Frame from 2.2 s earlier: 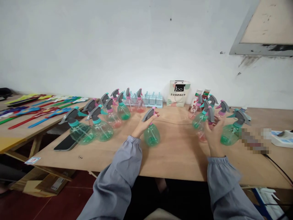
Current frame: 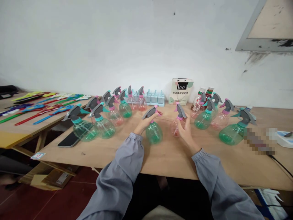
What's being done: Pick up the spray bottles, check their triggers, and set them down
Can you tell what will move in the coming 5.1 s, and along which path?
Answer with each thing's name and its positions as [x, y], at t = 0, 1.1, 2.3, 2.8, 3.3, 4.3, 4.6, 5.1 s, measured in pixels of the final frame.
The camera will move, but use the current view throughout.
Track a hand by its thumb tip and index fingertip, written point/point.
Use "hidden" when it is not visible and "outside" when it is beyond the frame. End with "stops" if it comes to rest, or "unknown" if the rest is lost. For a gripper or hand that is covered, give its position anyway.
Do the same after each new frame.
green spray bottle with pink collar: [153, 128] [139, 109] stops
pink spray bottle with grey head: [179, 123] [179, 123] [158, 129] [156, 131] [158, 131] [158, 133] [157, 132] [143, 127]
green spray bottle with teal collar: [203, 118] [203, 118] [204, 118] [177, 126] stops
left hand: [159, 112]/[159, 114] [144, 107]/[133, 106] [162, 112]/[161, 110] [157, 116]/[159, 111] [157, 117]/[158, 114] [153, 107]/[156, 115] [154, 110]/[157, 114] [146, 108]/[146, 108]
right hand: [177, 119]/[181, 111] [175, 122]/[182, 112] [203, 114]/[213, 110] [173, 125]/[178, 118] stops

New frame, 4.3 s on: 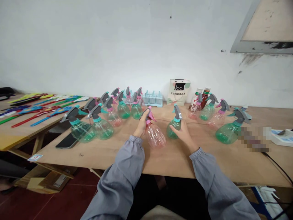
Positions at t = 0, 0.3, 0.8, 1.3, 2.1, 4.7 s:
pink spray bottle with grey head: [155, 133] [154, 132] [140, 127] [127, 123] [131, 116] [131, 116]
green spray bottle with teal collar: [174, 126] [174, 126] [173, 126] [174, 126] [173, 126] [159, 137]
pink spray bottle with grey head: [195, 109] [195, 109] [195, 109] [195, 109] [195, 109] [181, 132]
left hand: [150, 108]/[153, 115] [152, 110]/[155, 115] [143, 109]/[144, 108] [133, 113]/[127, 109] [134, 115]/[120, 109] [158, 120]/[159, 120]
right hand: [170, 125]/[175, 120] [170, 125]/[175, 121] [170, 125]/[175, 120] [170, 125]/[175, 120] [169, 126]/[174, 121] [181, 125]/[182, 124]

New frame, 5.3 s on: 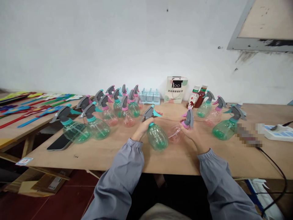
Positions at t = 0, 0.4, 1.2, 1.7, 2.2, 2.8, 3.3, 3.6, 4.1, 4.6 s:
green spray bottle with teal collar: [156, 134] [156, 136] [116, 127] stops
pink spray bottle with grey head: [179, 130] [179, 131] [177, 130] [174, 131] [164, 130] [158, 130] [156, 135] stops
green spray bottle with teal collar: [226, 126] [226, 126] [226, 126] [226, 126] [226, 126] [226, 126] [226, 126] [221, 128] [179, 126] [176, 125]
left hand: [155, 120]/[156, 117] [155, 120]/[157, 119] [117, 113]/[113, 118] [107, 123]/[86, 116] [177, 127]/[171, 115] [165, 112]/[162, 115] [159, 112]/[158, 117] [158, 114]/[159, 115] [155, 112]/[156, 114] [152, 110]/[153, 114]
right hand: [179, 124]/[181, 122] [179, 124]/[181, 125] [176, 125]/[179, 127] [172, 126]/[173, 126] [162, 133]/[161, 128] [201, 123]/[204, 117] [222, 124]/[245, 125] [215, 127]/[229, 124] [177, 128]/[180, 119] [174, 127]/[178, 118]

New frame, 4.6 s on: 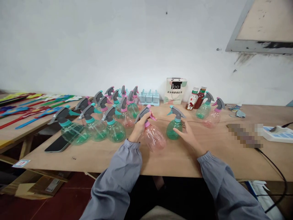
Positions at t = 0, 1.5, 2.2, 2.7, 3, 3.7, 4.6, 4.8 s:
pink spray bottle with grey head: [154, 135] [148, 127] [150, 102] stops
green spray bottle with teal collar: [175, 126] [175, 127] [174, 126] [172, 127] [166, 128] [154, 133] [153, 134] [155, 131]
pink spray bottle with grey head: [213, 116] [213, 116] [213, 116] [213, 116] [213, 116] hidden [175, 127] [175, 127]
left hand: [151, 112]/[152, 116] [155, 129]/[145, 120] [153, 105]/[145, 100] [174, 119]/[170, 110] [172, 119]/[167, 112] [155, 120]/[159, 115] [150, 118]/[152, 117] [150, 118]/[152, 117]
right hand: [173, 128]/[178, 119] [174, 128]/[178, 119] [174, 131]/[178, 122] [170, 131]/[176, 120] [167, 136]/[168, 121] unknown

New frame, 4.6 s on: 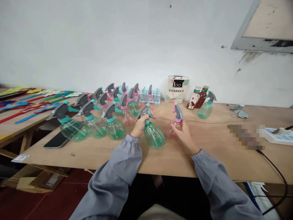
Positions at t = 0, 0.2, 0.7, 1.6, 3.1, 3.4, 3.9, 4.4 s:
green spray bottle with teal collar: [153, 133] [156, 130] [155, 131] [147, 126] [148, 107] stops
pink spray bottle with grey head: [175, 126] [176, 126] [176, 126] [176, 126] [164, 129] [154, 136] [152, 135] [151, 135]
left hand: [151, 117]/[152, 116] [151, 117]/[152, 115] [152, 116]/[155, 114] [153, 113]/[150, 114] [175, 126]/[166, 112] [165, 123]/[162, 116] [162, 122]/[162, 120] [158, 116]/[160, 115]
right hand: [171, 124]/[175, 120] [171, 124]/[175, 120] [171, 124]/[175, 120] [172, 124]/[175, 120] [160, 136]/[160, 126] [194, 111]/[193, 113] unknown

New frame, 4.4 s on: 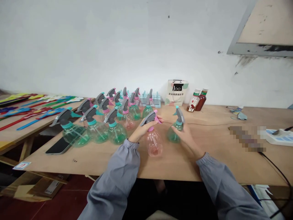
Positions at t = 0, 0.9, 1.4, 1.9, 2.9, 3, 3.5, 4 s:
pink spray bottle with grey head: [153, 139] [153, 141] [154, 139] [154, 131] [145, 126] stops
left hand: [160, 121]/[161, 119] [157, 120]/[157, 125] [153, 117]/[154, 122] [147, 114]/[149, 122] [150, 119]/[148, 115] stops

